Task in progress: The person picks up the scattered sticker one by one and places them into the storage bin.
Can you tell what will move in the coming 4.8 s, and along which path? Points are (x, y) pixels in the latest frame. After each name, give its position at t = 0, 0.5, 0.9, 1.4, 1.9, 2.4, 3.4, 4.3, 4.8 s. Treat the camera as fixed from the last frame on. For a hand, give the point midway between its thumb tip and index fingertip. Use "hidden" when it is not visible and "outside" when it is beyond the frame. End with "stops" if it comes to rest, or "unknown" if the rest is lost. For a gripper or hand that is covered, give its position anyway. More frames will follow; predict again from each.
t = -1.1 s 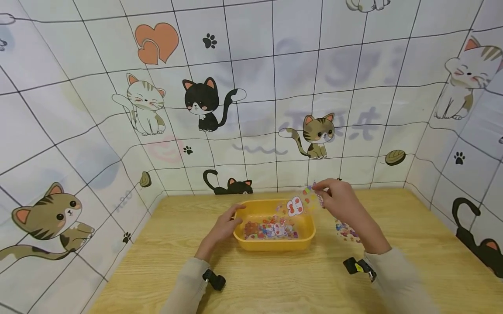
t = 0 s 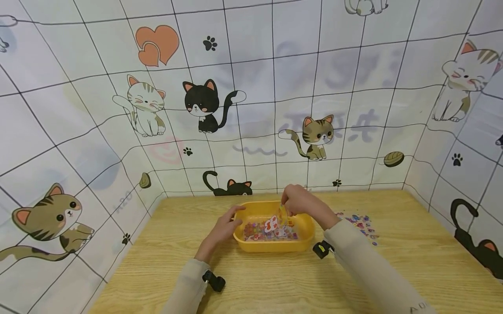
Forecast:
right hand: (287, 205) (292, 213) (290, 215) (290, 217) (289, 215) (289, 213) (291, 223) (290, 225) (291, 220)

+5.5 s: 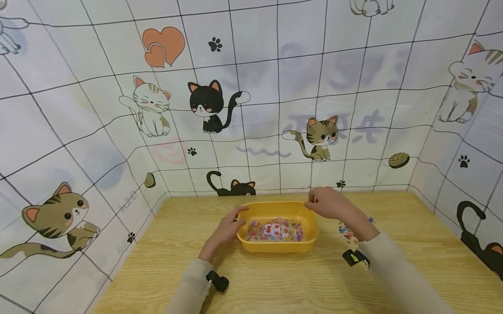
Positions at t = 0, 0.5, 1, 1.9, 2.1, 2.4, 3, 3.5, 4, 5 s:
clear sticker sheet with small pink, purple and blue stickers: (348, 231) (348, 231) (348, 231) (358, 228) stops
right hand: (312, 209) (351, 214) (371, 217) (375, 230) (375, 231) (376, 230) (375, 236) (375, 238) (377, 238) (380, 231)

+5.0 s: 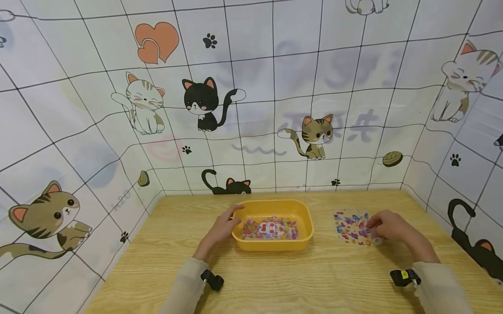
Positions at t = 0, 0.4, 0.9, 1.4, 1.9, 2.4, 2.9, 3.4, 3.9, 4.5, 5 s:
clear sticker sheet with small pink, purple and blue stickers: (354, 226) (356, 222) (358, 216) (358, 212) (357, 207) (351, 202) (325, 195) (289, 201) (276, 214) (270, 225) (271, 226)
right hand: (374, 229) (375, 221) (376, 215) (376, 210) (376, 205) (367, 200) (341, 194) (302, 197) (282, 206) (284, 213) (283, 219)

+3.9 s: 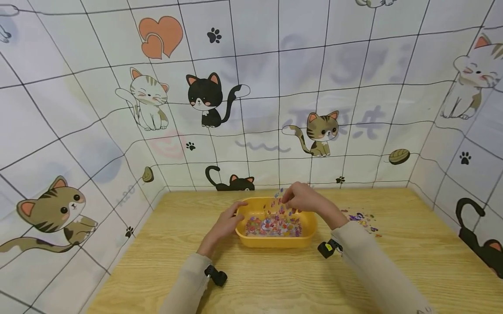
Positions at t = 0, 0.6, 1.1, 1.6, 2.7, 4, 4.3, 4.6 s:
clear sticker sheet with small pink, purple and blue stickers: (280, 212) (273, 223) stops
right hand: (286, 204) (287, 211) (287, 216) (286, 222) (286, 225) (344, 209) (358, 212) (367, 221)

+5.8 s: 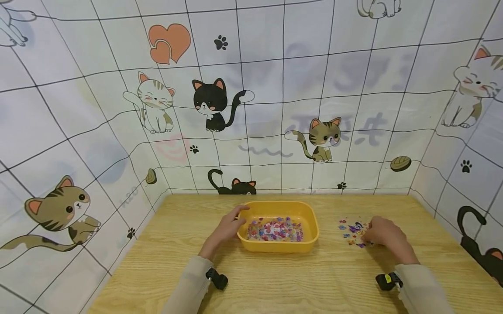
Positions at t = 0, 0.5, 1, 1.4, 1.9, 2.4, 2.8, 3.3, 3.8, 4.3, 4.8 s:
right hand: (372, 239) (371, 239) (371, 241) (370, 241) (369, 240) (380, 233) (369, 232) (372, 232) (370, 233) (374, 235) (374, 236)

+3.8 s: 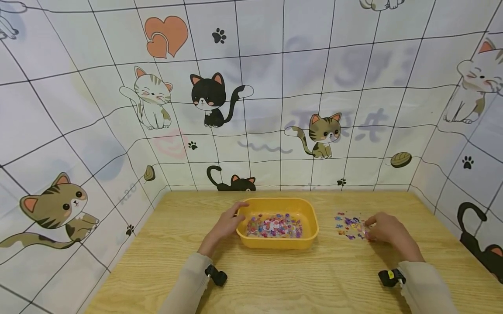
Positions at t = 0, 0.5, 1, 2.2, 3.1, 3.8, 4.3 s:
clear sticker sheet with purple, blue and yellow number stickers: (353, 226) (354, 226) (354, 227) (355, 221) (357, 206) (356, 199) (346, 197)
right hand: (369, 230) (374, 232) (374, 233) (374, 216) (376, 204) (373, 195) (363, 194)

